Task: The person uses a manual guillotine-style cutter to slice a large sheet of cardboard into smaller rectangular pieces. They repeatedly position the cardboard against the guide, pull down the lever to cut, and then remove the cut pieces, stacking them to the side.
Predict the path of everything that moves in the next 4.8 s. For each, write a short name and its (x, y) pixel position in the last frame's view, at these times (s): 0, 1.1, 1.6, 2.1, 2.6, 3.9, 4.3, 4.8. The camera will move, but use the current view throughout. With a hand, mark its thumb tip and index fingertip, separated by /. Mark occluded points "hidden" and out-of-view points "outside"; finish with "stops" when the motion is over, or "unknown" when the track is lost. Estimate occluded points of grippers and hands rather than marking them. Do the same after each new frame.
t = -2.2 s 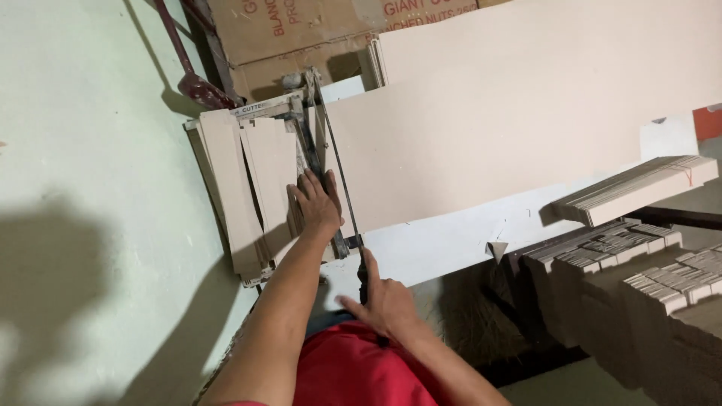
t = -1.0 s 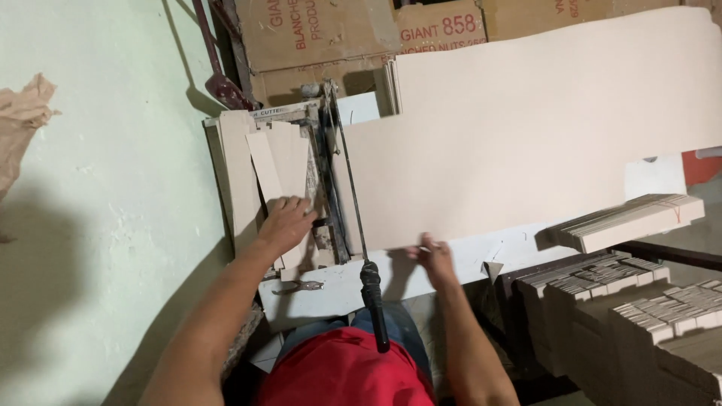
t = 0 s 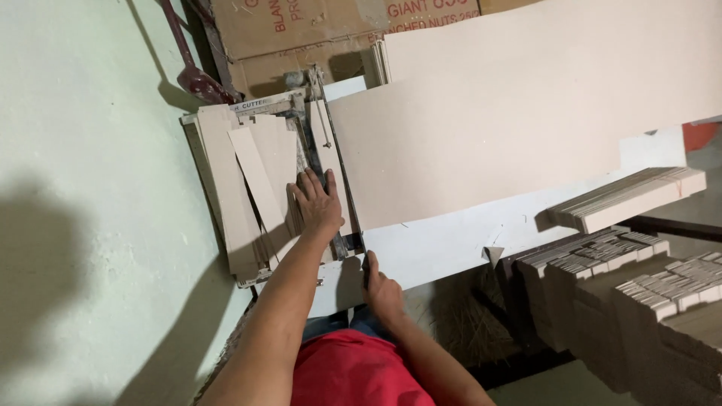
large beige cardboard sheet: (479, 141) (478, 141) (459, 141) (460, 136) (458, 136) (449, 141) (456, 142) (456, 142)
cut cardboard strip: (326, 152) (267, 181) (263, 180) (263, 180) (263, 180) hidden hidden hidden
cut cardboard strip: hidden hidden hidden hidden (319, 151) (258, 181) stops
cut cardboard strip: hidden hidden hidden hidden hidden hidden (324, 157) (328, 174)
left hand: (338, 222)/(325, 171) (298, 239)/(297, 242) (344, 222)/(330, 174) (339, 222)/(326, 172) (337, 221)/(325, 170) (338, 221)/(326, 173) (338, 222)/(327, 174) (358, 237)/(350, 227)
right hand: (364, 282)/(371, 249) (445, 204)/(444, 211) (413, 215)/(412, 216) (355, 299)/(369, 255) (363, 286)/(370, 251) (390, 237)/(391, 237) (366, 287)/(371, 252) (394, 247)/(393, 239)

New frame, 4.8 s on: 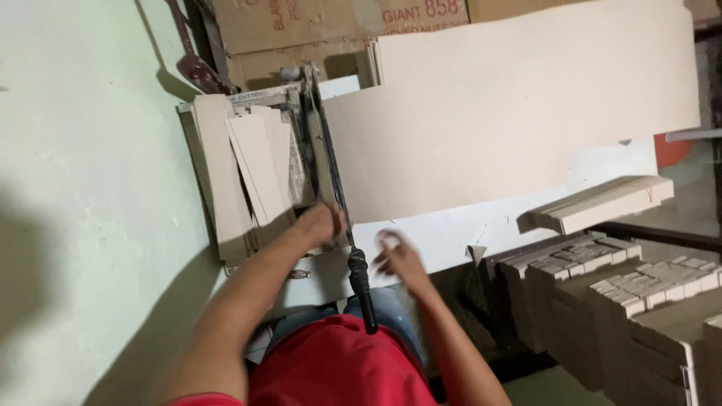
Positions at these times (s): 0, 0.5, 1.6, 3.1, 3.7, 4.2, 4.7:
large beige cardboard sheet: (449, 144) (456, 159) (438, 141) (432, 149) stops
cut cardboard strip: (324, 169) (267, 177) (263, 169) hidden hidden hidden hidden
cut cardboard strip: hidden hidden hidden hidden (317, 151) (320, 152) (316, 178)
left hand: (349, 231)/(342, 221) (298, 222)/(298, 210) (329, 210)/(313, 172) (345, 220)/(324, 176) (323, 218)/(322, 168) (332, 218)/(323, 170) (327, 238)/(325, 241)
right hand: (383, 239)/(383, 232) (430, 215)/(431, 221) (345, 264)/(362, 238) (400, 213)/(397, 220) (356, 287)/(365, 248) (354, 283)/(364, 247) (348, 196)/(339, 188)

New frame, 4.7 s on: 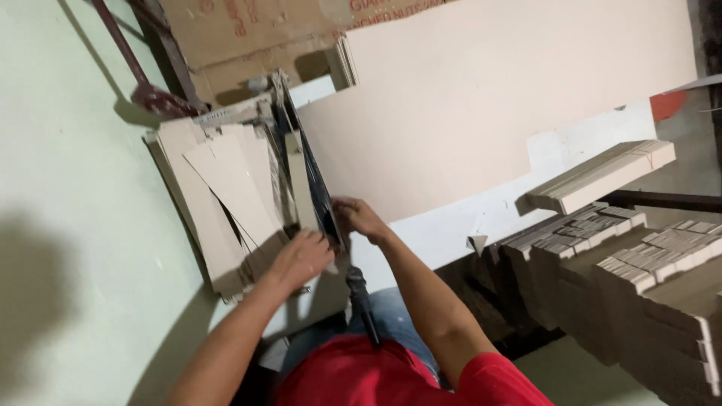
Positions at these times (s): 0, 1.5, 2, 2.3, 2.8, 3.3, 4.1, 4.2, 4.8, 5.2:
large beige cardboard sheet: (415, 147) (555, 112) (518, 103) (487, 116) (481, 122) (481, 122) (434, 152) (425, 152) (405, 147) (403, 146)
cut cardboard strip: (302, 189) (252, 191) (261, 206) (261, 206) (261, 206) (261, 206) hidden hidden hidden hidden
left hand: (322, 252)/(320, 255) (294, 249)/(278, 222) (320, 320)/(301, 300) (322, 367)/(311, 357) (298, 336)/(291, 320) (275, 345)/(270, 334) (310, 292)/(302, 277) (310, 283)/(303, 268) (322, 222)/(307, 179) (314, 221)/(304, 175)
right hand: (337, 207)/(327, 199) (677, 213)/(680, 193) (539, 50)/(543, 11) (488, 182)/(492, 178) (472, 281)/(470, 279) (440, 313)/(439, 307) (406, 230)/(412, 230) (395, 232)/(399, 233) (374, 227)/(378, 230) (357, 258)/(362, 245)

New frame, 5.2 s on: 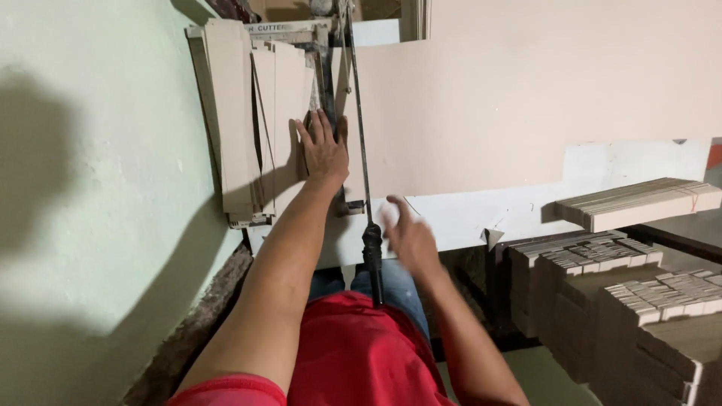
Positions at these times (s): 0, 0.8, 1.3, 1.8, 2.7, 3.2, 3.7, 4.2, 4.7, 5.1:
large beige cardboard sheet: (451, 115) (464, 118) (464, 118) (463, 141) (453, 113) (460, 112) (450, 135) (441, 118) stops
cut cardboard strip: hidden (346, 112) (347, 131) (286, 121) (283, 119) (283, 119) hidden hidden hidden hidden
cut cardboard strip: hidden hidden hidden hidden hidden (350, 123) (280, 125) stops
left hand: (339, 169)/(342, 118) (343, 172)/(344, 120) (347, 163)/(354, 161) (309, 174)/(310, 164) (335, 178)/(342, 126) (379, 173)/(373, 141) (312, 188)/(313, 176) (345, 178)/(340, 127) stops
right hand: (380, 214)/(385, 204) (365, 246)/(373, 216) (411, 218)/(404, 211) (435, 202)/(437, 214) (359, 261)/(374, 220) (392, 239)/(396, 216) (438, 190)/(439, 197) (393, 200)/(395, 205) (367, 249)/(377, 212) (366, 257)/(381, 215)

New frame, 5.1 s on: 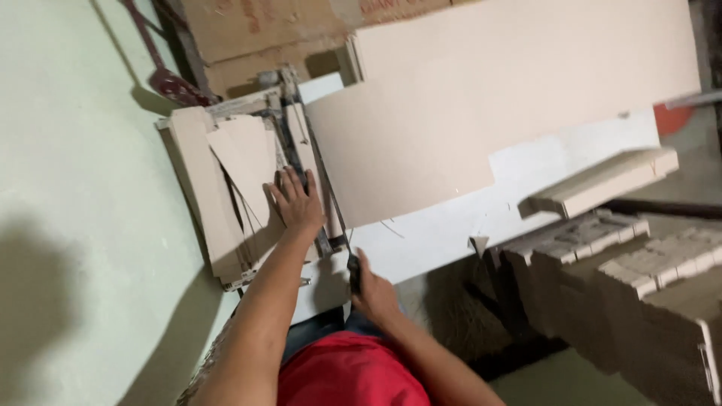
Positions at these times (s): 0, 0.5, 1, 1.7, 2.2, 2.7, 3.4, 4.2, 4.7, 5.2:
large beige cardboard sheet: (399, 147) (403, 146) (390, 147) (391, 146) (391, 146) (395, 151) (381, 146) (380, 143) (380, 143) (389, 153)
cut cardboard strip: (307, 158) (260, 182) (255, 175) (255, 175) (255, 175) hidden hidden hidden hidden hidden
cut cardboard strip: hidden hidden hidden (307, 156) (313, 173) (250, 171) (253, 175) (253, 175) hidden hidden
cut cardboard strip: hidden hidden hidden hidden hidden hidden hidden (309, 154) (312, 168) (261, 185)
left hand: (324, 217)/(309, 172) (307, 243)/(307, 241) (315, 215)/(311, 188) (321, 219)/(308, 175) (335, 216)/(333, 224) (287, 209)/(273, 185) (325, 211)/(308, 171) (322, 216)/(307, 168) (325, 210)/(320, 177) (285, 232)/(286, 230)
right hand: (354, 288)/(359, 245) (421, 198)/(430, 207) (395, 211)/(395, 212) (355, 284)/(359, 248) (371, 248)/(368, 241) (421, 204)/(423, 214) (390, 212)/(390, 213) (355, 279)/(357, 244) (337, 295)/(364, 244) (413, 201)/(414, 210)

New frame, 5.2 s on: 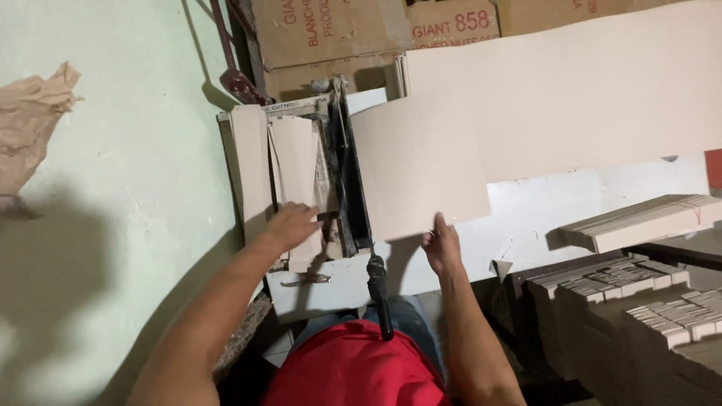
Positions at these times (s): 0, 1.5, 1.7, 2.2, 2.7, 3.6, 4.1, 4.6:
large beige cardboard sheet: (420, 165) (408, 158) (408, 158) (410, 166) (391, 164) (394, 158) (402, 169) (381, 161)
cut cardboard strip: hidden (345, 159) (347, 167) (291, 180) (287, 172) (287, 172) hidden hidden
cut cardboard strip: hidden hidden hidden hidden hidden (345, 168) (290, 176) (289, 174)
left hand: (312, 227)/(314, 225) (348, 221)/(340, 174) (347, 213)/(347, 185) (316, 229)/(316, 228) (354, 220)/(341, 179) (356, 226)/(356, 197) (308, 230)/(312, 230) (355, 224)/(344, 174)
right hand: (437, 213)/(438, 223) (370, 281)/(377, 247) (357, 281)/(382, 247) (434, 213)/(435, 223) (403, 220)/(400, 232) (371, 274)/(386, 246) (431, 224)/(431, 233) (399, 218)/(396, 229)

